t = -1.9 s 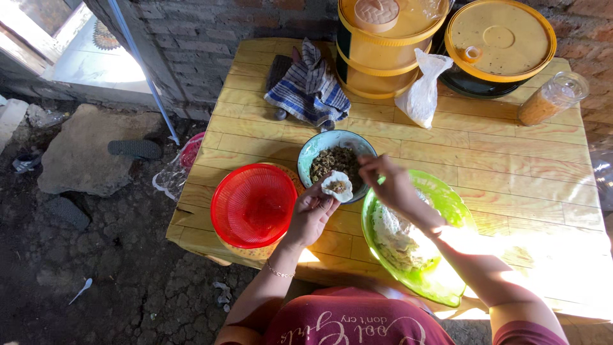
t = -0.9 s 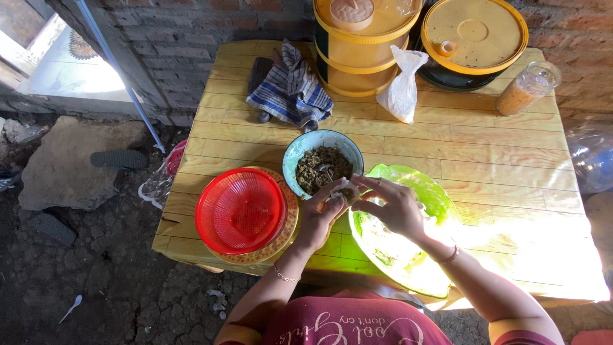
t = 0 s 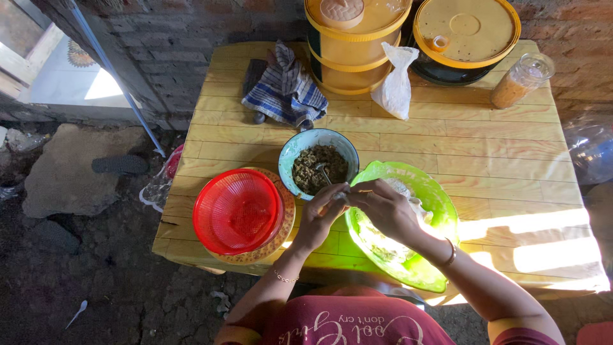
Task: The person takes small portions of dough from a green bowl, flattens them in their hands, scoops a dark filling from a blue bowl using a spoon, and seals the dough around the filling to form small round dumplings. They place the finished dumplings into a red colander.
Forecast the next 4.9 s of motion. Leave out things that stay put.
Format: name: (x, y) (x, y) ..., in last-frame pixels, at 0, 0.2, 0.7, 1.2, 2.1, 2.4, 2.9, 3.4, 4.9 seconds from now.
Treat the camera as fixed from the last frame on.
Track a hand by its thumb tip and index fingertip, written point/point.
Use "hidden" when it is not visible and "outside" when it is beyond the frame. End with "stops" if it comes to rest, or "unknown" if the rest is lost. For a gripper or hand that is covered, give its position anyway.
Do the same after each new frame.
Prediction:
left hand: (343, 203)/(346, 185) (345, 204)/(348, 190) (348, 201)/(345, 192) (348, 199)/(350, 192) (350, 204)/(340, 193) (343, 200)/(341, 186) (356, 209)/(356, 188) (353, 204)/(347, 176) (336, 188)/(367, 181)
right hand: (356, 206)/(349, 198) (354, 205)/(356, 190) (355, 211)/(352, 196) (358, 211)/(357, 200) (361, 210)/(356, 199) (368, 201)/(365, 189) (363, 209)/(358, 198) (364, 208)/(359, 198) (336, 219)/(332, 185)

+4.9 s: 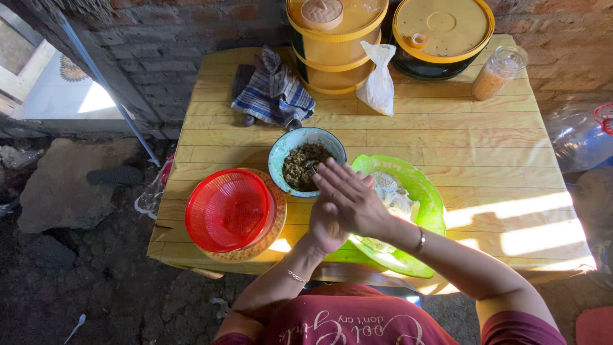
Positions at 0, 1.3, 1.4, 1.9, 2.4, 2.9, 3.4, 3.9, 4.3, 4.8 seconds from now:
small white dough piece (dumpling): hidden hidden hidden (335, 203) (345, 198) (376, 195) (368, 196) (369, 196) (368, 197) (365, 202)
left hand: (324, 181)/(355, 173) (304, 171)/(333, 154) (312, 171)/(337, 160) (327, 180)/(339, 191) (343, 179)/(348, 180) (374, 173)/(387, 175) (358, 169)/(380, 172) (355, 174)/(378, 174) (357, 175)/(380, 176) (360, 177)/(376, 179)
right hand: (324, 211)/(319, 178) (320, 217)/(311, 187) (327, 201)/(322, 168) (375, 161)/(374, 156) (401, 176)/(400, 171) (390, 189)/(385, 179) (374, 209)/(367, 195) (374, 205)/(375, 191) (375, 204)/(378, 192) (378, 210)/(386, 192)

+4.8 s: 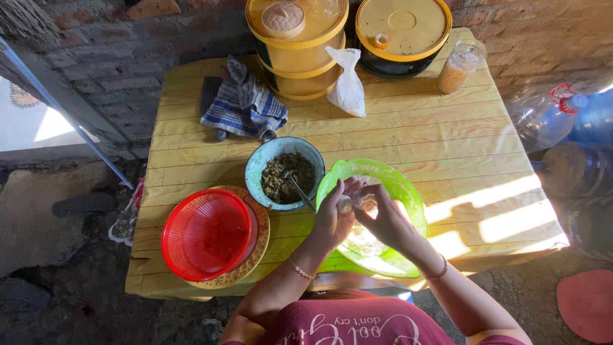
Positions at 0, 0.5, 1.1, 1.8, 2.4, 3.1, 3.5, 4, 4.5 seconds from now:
small white dough piece (dumpling): (345, 205) hidden hidden hidden hidden (354, 195) (318, 200) (275, 207) (233, 213)
left hand: (337, 181)/(353, 181) (329, 181)/(356, 174) (340, 184)/(361, 177) (340, 190)/(355, 198) (345, 179)/(373, 172) (330, 179)/(360, 176) (339, 179)/(359, 180) (320, 187)/(354, 176) (93, 278)/(121, 231)
right hand: (358, 212)/(364, 193) (329, 206)/(324, 173) (333, 206)/(330, 174) (388, 157)/(373, 156) (348, 199)/(342, 173) (360, 211)/(357, 182) (346, 211)/(343, 200) (322, 230)/(308, 207) (231, 228)/(227, 219)

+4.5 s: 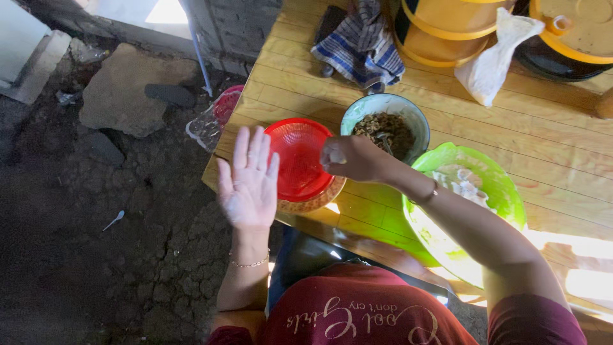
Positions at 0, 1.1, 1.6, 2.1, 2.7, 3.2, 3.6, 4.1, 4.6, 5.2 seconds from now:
small white dough piece (dumpling): (337, 157) (298, 162) stops
small white dough piece (dumpling): hidden hidden hidden hidden hidden (454, 221) (478, 217) (453, 206) (443, 201) (450, 209)
left hand: (217, 161)/(245, 129) (376, 169)/(407, 168) (419, 176)/(441, 177) (434, 183)/(451, 189) (421, 175)/(439, 180) (433, 180)/(451, 185) (446, 190)/(459, 195) (454, 212)/(462, 190) (437, 210)/(444, 202) (448, 208)/(455, 199)
right hand: (329, 170)/(327, 160) (459, 203)/(458, 194) (428, 231)/(424, 210) (447, 230)/(439, 209) (431, 231)/(427, 217) (437, 231)/(434, 215) (469, 226)/(468, 212) (456, 209)/(455, 193) (450, 219)/(449, 205) (442, 218)/(449, 208)

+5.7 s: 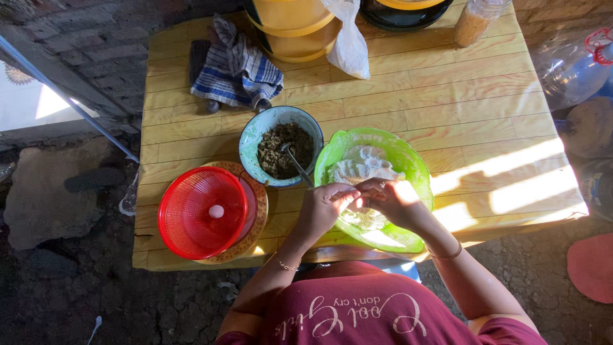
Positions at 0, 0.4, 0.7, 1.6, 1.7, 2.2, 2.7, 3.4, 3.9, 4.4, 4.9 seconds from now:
metal spoon: (299, 167) (299, 167) (299, 167) (297, 163) (295, 160) (285, 149) (297, 135) (307, 132) (297, 133) (285, 151) (288, 157)
small white dough piece (dumpling): (359, 199) (348, 193) (338, 189) (282, 198) (283, 202) (281, 199) (279, 185) (270, 178) (272, 164) (285, 161) (284, 164)
left hand: (355, 197)/(355, 194) (346, 202)/(348, 181) (343, 205)/(340, 186) (286, 197)/(292, 187) (278, 198)/(284, 189) (271, 193)/(280, 188) (266, 187)/(273, 177) (259, 185)/(263, 171) (252, 173)/(263, 156) (274, 175)/(278, 150) (273, 177)/(281, 154)
right hand: (360, 203)/(358, 193) (358, 195)/(354, 184) (354, 198)/(346, 189) (318, 190)/(301, 183) (309, 188)/(303, 184) (289, 169)/(279, 162) (298, 127)/(300, 124) (320, 105)/(318, 114) (320, 107)/(319, 111) (319, 144)/(310, 141) (334, 152)/(328, 158)

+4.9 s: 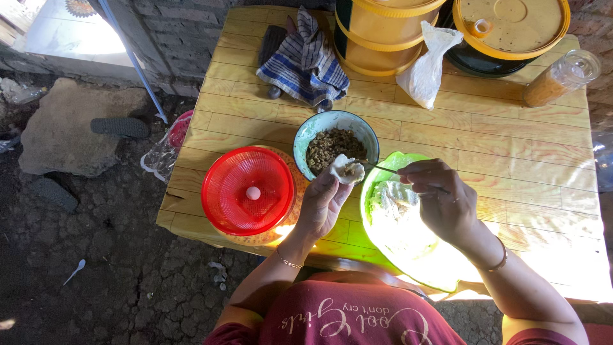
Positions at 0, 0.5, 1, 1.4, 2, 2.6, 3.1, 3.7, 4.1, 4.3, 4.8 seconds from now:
metal spoon: (383, 169) (378, 135) (361, 136) (390, 126) (399, 153) (357, 174) stops
small white dough piece (dumpling): (347, 171) (320, 160) (304, 157) (318, 160) (342, 168) (344, 174) (379, 189) (386, 200) (385, 201) (384, 198) hidden
left hand: (335, 181)/(344, 160) (309, 173)/(314, 156) (294, 170)/(298, 157) (308, 170)/(311, 158) (329, 173)/(339, 155) (331, 181)/(339, 160) (368, 193)/(377, 177) (375, 203)/(387, 193) (377, 207)/(386, 195) (377, 204)/(385, 194) (378, 202)/(386, 193)
right hand: (420, 176)/(416, 181) (406, 121)/(407, 119) (376, 122)/(378, 123) (422, 107)/(420, 109) (434, 151)/(437, 149) (368, 176)/(368, 155) (392, 204)/(390, 192) (396, 211)/(396, 203) (393, 206)/(393, 198) (392, 209)/(388, 196) (389, 211)/(386, 200)

